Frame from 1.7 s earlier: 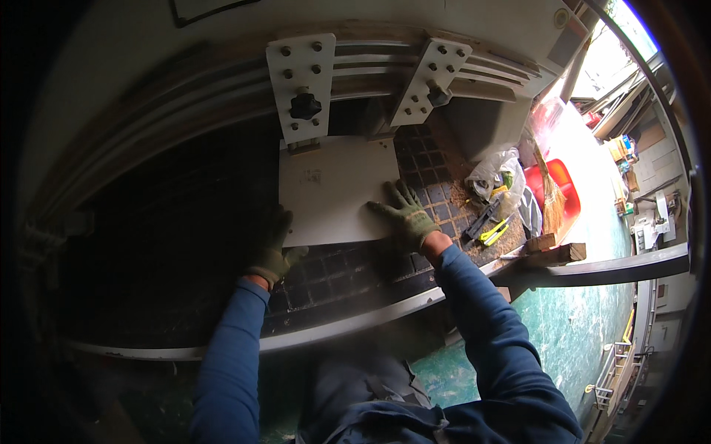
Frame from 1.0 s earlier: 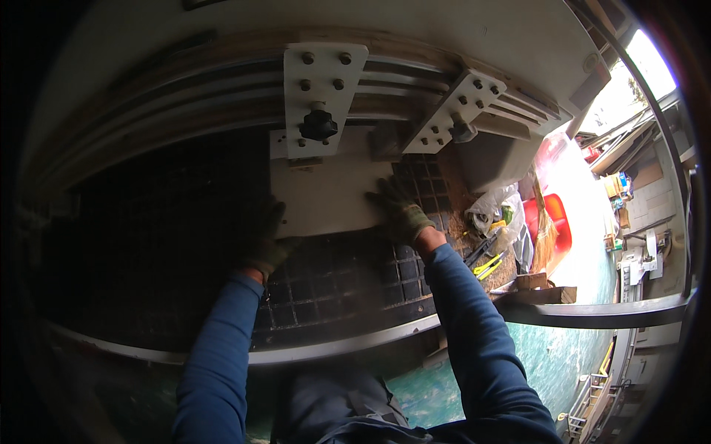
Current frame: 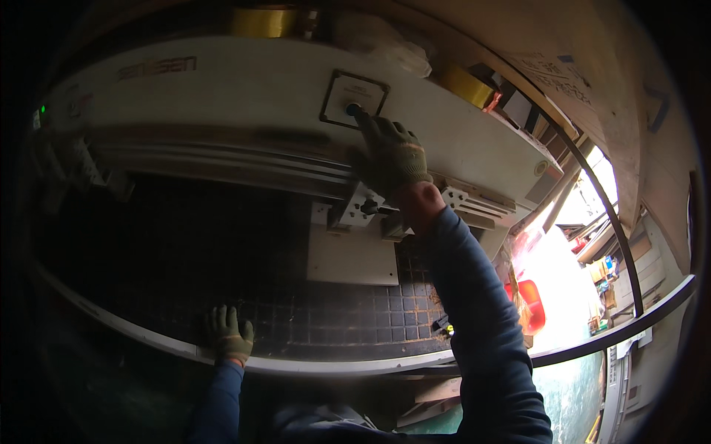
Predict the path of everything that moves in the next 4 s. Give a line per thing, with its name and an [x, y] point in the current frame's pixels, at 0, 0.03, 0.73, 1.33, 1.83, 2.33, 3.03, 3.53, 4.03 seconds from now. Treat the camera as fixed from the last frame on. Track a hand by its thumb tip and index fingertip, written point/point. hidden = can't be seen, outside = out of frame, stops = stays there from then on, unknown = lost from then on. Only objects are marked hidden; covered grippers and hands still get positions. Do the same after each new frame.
left hand: [246, 325]/[231, 310] [247, 325]/[232, 310] [252, 321]/[238, 305] [232, 306]/[220, 291] [245, 317]/[233, 302] [236, 307]/[225, 295] stops
right hand: [352, 154]/[361, 114] [350, 150]/[357, 111] [382, 296]/[391, 271] [365, 330]/[378, 316] stops

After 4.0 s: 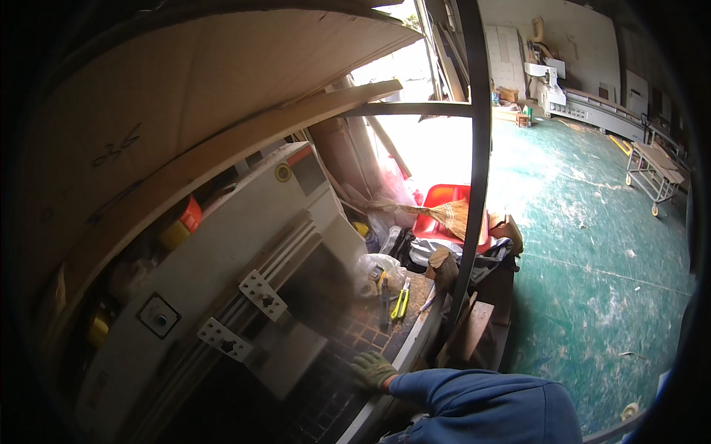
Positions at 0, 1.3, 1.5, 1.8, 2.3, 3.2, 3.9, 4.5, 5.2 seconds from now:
right hand: [355, 381]/[351, 364] [355, 381]/[352, 364] [354, 381]/[351, 364] [356, 382]/[351, 366] [354, 381]/[351, 364] [355, 381]/[352, 364] [363, 379]/[358, 361] [305, 397]/[296, 374] [299, 399]/[289, 381]

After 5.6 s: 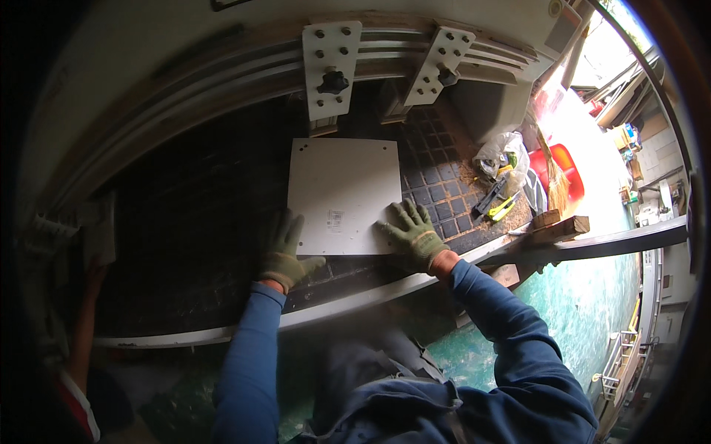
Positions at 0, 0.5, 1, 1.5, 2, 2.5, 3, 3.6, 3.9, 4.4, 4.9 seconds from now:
white square drilled panel: [344, 195] [340, 160] stops
left hand: [317, 263]/[296, 215] [328, 216]/[304, 179] [330, 212]/[304, 177] [287, 257]/[257, 239] [274, 274]/[250, 264] [269, 273]/[246, 263] [257, 273]/[238, 261] [254, 261]/[238, 251] [252, 268]/[238, 259] stops
right hand: [389, 256]/[380, 221] [394, 197]/[387, 168] [397, 193]/[389, 165] [375, 162]/[370, 130] [280, 12]/outside [294, 35]/outside [397, 237]/[406, 214] [393, 232]/[402, 211] [400, 236]/[409, 216] stops

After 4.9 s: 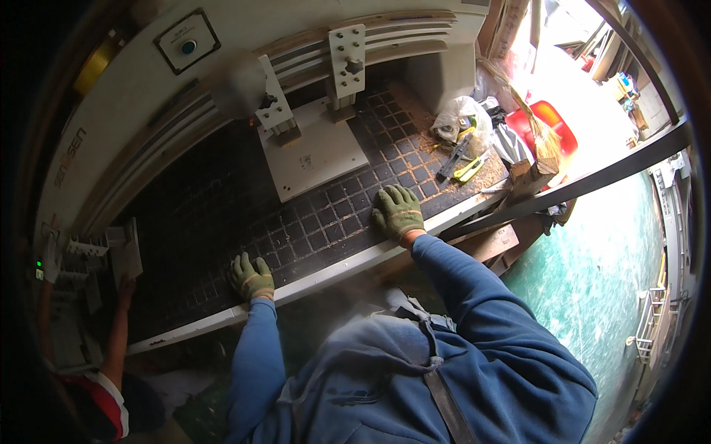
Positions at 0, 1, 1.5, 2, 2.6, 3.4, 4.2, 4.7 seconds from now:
white square drilled panel: [312, 152] [312, 152] [312, 152] [312, 152] [308, 152] [307, 282] outside outside
left hand: [258, 260]/[245, 254] [260, 259]/[247, 253] [260, 259]/[247, 253] [262, 258]/[248, 253] [264, 261]/[249, 256] [328, 301]/[314, 302] outside outside
right hand: [378, 211]/[381, 193] [378, 210]/[382, 190] [380, 210]/[383, 190] [381, 211]/[384, 192] [332, 146]/[362, 128] [348, 247]/[355, 209] [321, 413]/[310, 403] outside

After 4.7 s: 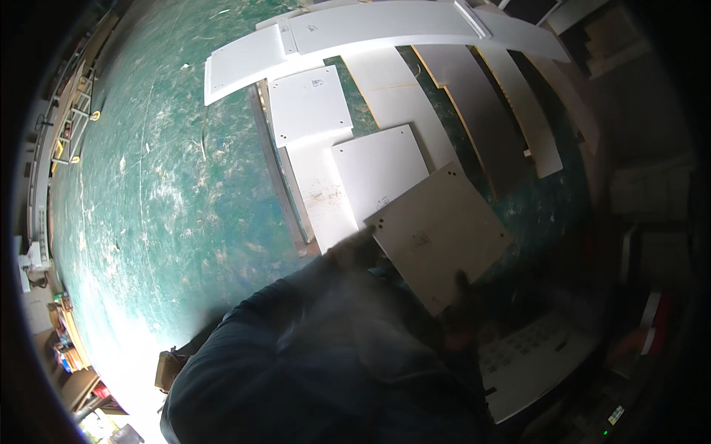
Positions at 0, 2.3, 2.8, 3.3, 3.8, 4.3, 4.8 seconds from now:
white square drilled panel: [439, 235] [303, 110] [303, 110] hidden hidden hidden hidden
white square drilled panel: [380, 170] [459, 231] [507, 384] outside outside outside outside
left hand: [370, 225]/[396, 229] [399, 215]/[412, 203] [477, 349]/[499, 339] [503, 429]/[498, 431] outside outside outside
right hand: [447, 290]/[463, 277] [462, 309]/[470, 295] [450, 435]/[465, 434] outside outside outside outside

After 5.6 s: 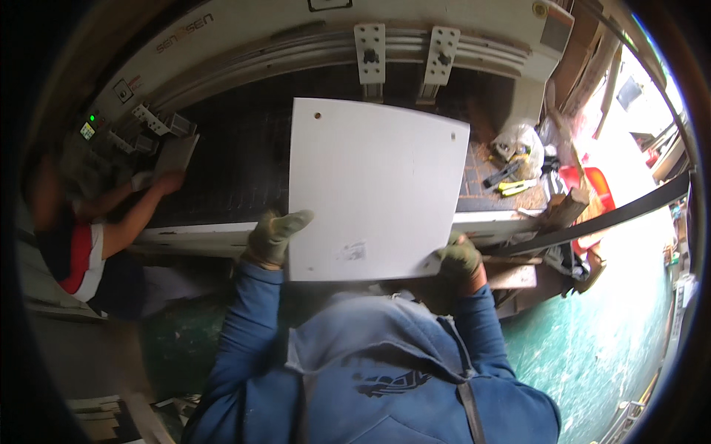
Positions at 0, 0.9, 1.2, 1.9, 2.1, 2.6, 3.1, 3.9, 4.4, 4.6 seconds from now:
white square drilled panel: [373, 189] [385, 190] [401, 181] [395, 140] [397, 133] [397, 128] [396, 127] [400, 121] stops
left hand: [305, 213]/[309, 205] [338, 179]/[331, 183] [364, 187]/[349, 194] [370, 188]/[364, 149] [366, 176]/[364, 139] [366, 167]/[362, 133] [370, 169]/[360, 138] [320, 196]/[305, 187] [322, 191]/[306, 183] [323, 190]/[307, 182]
right hand: [432, 256]/[430, 251] [419, 224]/[418, 223] [437, 183]/[444, 180] [422, 179]/[427, 149] [419, 168]/[426, 140] [418, 162]/[425, 135] [421, 159]/[426, 133] [346, 18]/outside [399, 75]/[394, 52] [447, 171]/[454, 155]

